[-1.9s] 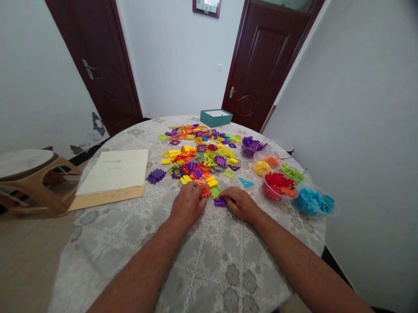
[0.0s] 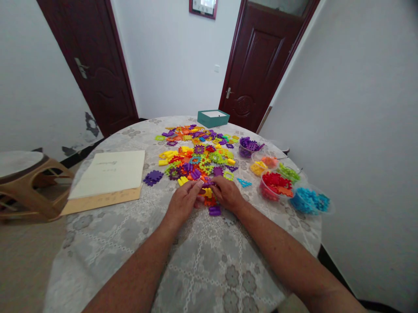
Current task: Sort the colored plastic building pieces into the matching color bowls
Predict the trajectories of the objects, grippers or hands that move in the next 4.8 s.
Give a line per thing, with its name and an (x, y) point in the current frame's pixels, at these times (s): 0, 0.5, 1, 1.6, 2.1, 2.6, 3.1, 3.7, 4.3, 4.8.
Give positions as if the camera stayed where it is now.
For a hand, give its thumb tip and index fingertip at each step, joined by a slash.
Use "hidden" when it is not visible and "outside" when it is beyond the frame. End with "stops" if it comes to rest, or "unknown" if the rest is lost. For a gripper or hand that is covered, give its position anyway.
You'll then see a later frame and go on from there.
light purple square piece: (207, 182) (197, 187) (195, 187) (200, 187) (195, 186) (196, 187) (194, 187) (197, 193) (196, 192) (201, 186)
dark purple gear: (217, 171) (217, 171) (220, 175) (203, 183) (196, 178) (196, 178) (194, 184) hidden hidden (201, 186)
dark purple flat piece: (233, 169) (233, 169) (233, 169) (233, 169) (230, 167) (231, 169) (231, 166) (198, 192) (196, 191) (201, 187)
left hand: (202, 183)/(204, 185) (194, 186)/(195, 180) (193, 188)/(193, 181) (199, 188)/(200, 182) (192, 188)/(192, 177) (190, 188)/(192, 177) (189, 186)/(192, 178) (200, 189)/(202, 180) (207, 196)/(207, 183) (204, 191)/(200, 175)
right hand: (211, 187)/(209, 186) (222, 176)/(223, 164) (224, 176)/(221, 174) (210, 189)/(200, 186) (235, 173)/(227, 164) (235, 174)/(231, 165) (235, 171)/(232, 167) (201, 194)/(193, 186) (202, 197)/(193, 185) (206, 185)/(204, 180)

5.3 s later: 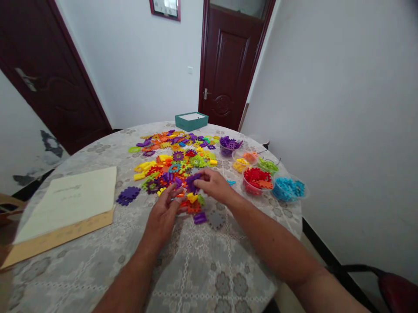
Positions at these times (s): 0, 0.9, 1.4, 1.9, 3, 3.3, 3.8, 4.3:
light purple square piece: (193, 183) (231, 141) hidden hidden hidden hidden hidden hidden
dark purple gear: (193, 183) (231, 141) hidden hidden hidden hidden hidden hidden
dark purple flat piece: (193, 183) (231, 141) hidden hidden hidden hidden hidden hidden
blue triangle piece: (231, 183) (231, 183) (231, 183) hidden (181, 197) (140, 192) (144, 190) (144, 192)
left hand: (183, 198)/(177, 184) (174, 196)/(175, 192) (175, 194)/(174, 191) (174, 195)/(175, 190) (177, 195)/(177, 195) (138, 191)/(137, 190) (147, 190)/(144, 187) (145, 193)/(144, 187)
right hand: (195, 182)/(194, 178) (233, 139)/(235, 137) (220, 157)/(217, 155) (229, 188)/(227, 184) (193, 208)/(184, 201) (190, 212)/(180, 202) (192, 208)/(187, 203) (173, 217)/(166, 204)

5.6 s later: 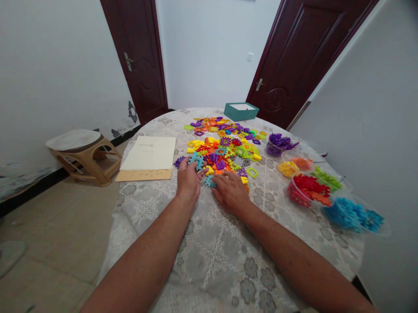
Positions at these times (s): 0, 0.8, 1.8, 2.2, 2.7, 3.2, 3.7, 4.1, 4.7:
blue triangle piece: (195, 160) (203, 162) (221, 170) (237, 178) (385, 207) (374, 216) (359, 214) (380, 219) hidden
blue square piece: (197, 163) (203, 165) (216, 170) (229, 177) (376, 205) (366, 215) (354, 213) (376, 219) hidden
blue gear: (210, 181) (210, 186) (222, 170) (238, 178) (387, 207) (376, 217) (360, 214) (381, 219) hidden
left hand: (198, 164)/(194, 156) (203, 166)/(200, 158) (227, 177)/(224, 162) (240, 185)/(232, 164) (237, 178)/(233, 172) (237, 179)/(228, 174) (234, 180)/(229, 175) (229, 178)/(228, 175) (226, 180)/(228, 179)
right hand: (214, 190)/(212, 183) (212, 194)/(214, 190) (224, 178)/(229, 161) (238, 181)/(239, 168) (381, 206)/(384, 196) (381, 226)/(368, 209) (380, 229)/(362, 212) (391, 230)/(378, 210) (241, 198)/(242, 197)

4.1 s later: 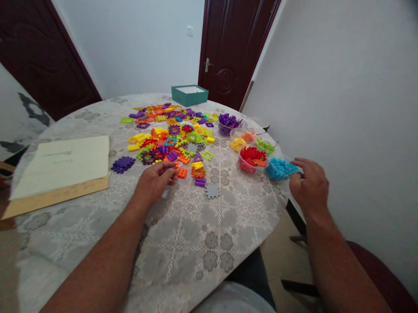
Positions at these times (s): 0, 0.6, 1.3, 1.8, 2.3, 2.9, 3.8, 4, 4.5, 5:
purple tube connector: (200, 183) (200, 183) (183, 182) (176, 176) (170, 170) (173, 170) (176, 168) (178, 168) (167, 172) (166, 164)
purple openwork piece: (197, 159) (197, 159) (197, 159) (198, 157) (196, 159) (196, 159) (197, 157) (179, 173) (170, 169) (160, 164)
left hand: (177, 169)/(178, 166) (177, 172)/(180, 170) (184, 183)/(185, 178) unknown
right hand: (298, 174)/(291, 163) (197, 185)/(198, 184) (204, 174)/(198, 170) (201, 162)/(196, 158) (199, 162)/(197, 157) (201, 163)/(197, 156) (200, 154)/(198, 154) (182, 167)/(183, 167) (177, 159)/(177, 154) (170, 158)/(170, 157)

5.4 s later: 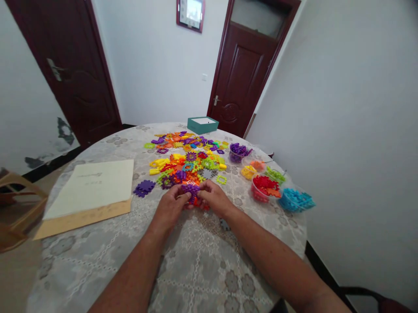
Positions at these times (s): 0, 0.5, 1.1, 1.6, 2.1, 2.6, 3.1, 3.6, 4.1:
purple tube connector: (191, 190) (197, 193) (219, 174) (241, 136) (236, 146) hidden hidden hidden hidden
purple openwork piece: (191, 190) (197, 193) (219, 174) (241, 136) (236, 146) hidden hidden hidden hidden
left hand: (193, 193)/(192, 189) (201, 196)/(195, 192) (202, 196)/(197, 195) (196, 194)/(193, 197) (195, 196)/(193, 198) (196, 196)/(194, 199) (195, 197)/(194, 199) (194, 197)/(195, 198) (190, 195)/(191, 197)
right hand: (197, 194)/(198, 189) (197, 199)/(195, 192) (218, 178)/(216, 173) (240, 139)/(242, 140) (235, 145)/(240, 145) (236, 143)/(238, 140) (234, 144)/(238, 141) (237, 140)/(240, 140) (219, 187)/(211, 184)

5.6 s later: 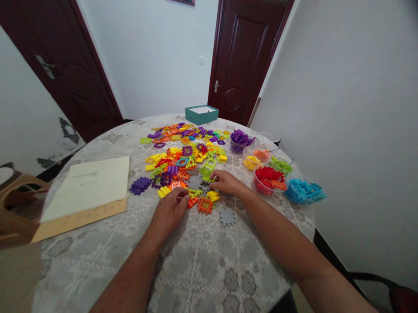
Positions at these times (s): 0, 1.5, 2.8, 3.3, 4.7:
gray gear: (195, 183) (195, 183) (189, 194) (184, 192) (179, 194)
gray openwork gear: (205, 187) (209, 188) hidden (200, 185) (195, 187)
left hand: (189, 196)/(190, 195) (189, 197)/(191, 193) (180, 187)/(188, 190) (183, 191)/(183, 188) (181, 199)/(177, 185)
right hand: (212, 187)/(211, 181) (219, 175)/(221, 179) (201, 200)/(186, 184) (209, 193)/(208, 184) (209, 191)/(196, 182)

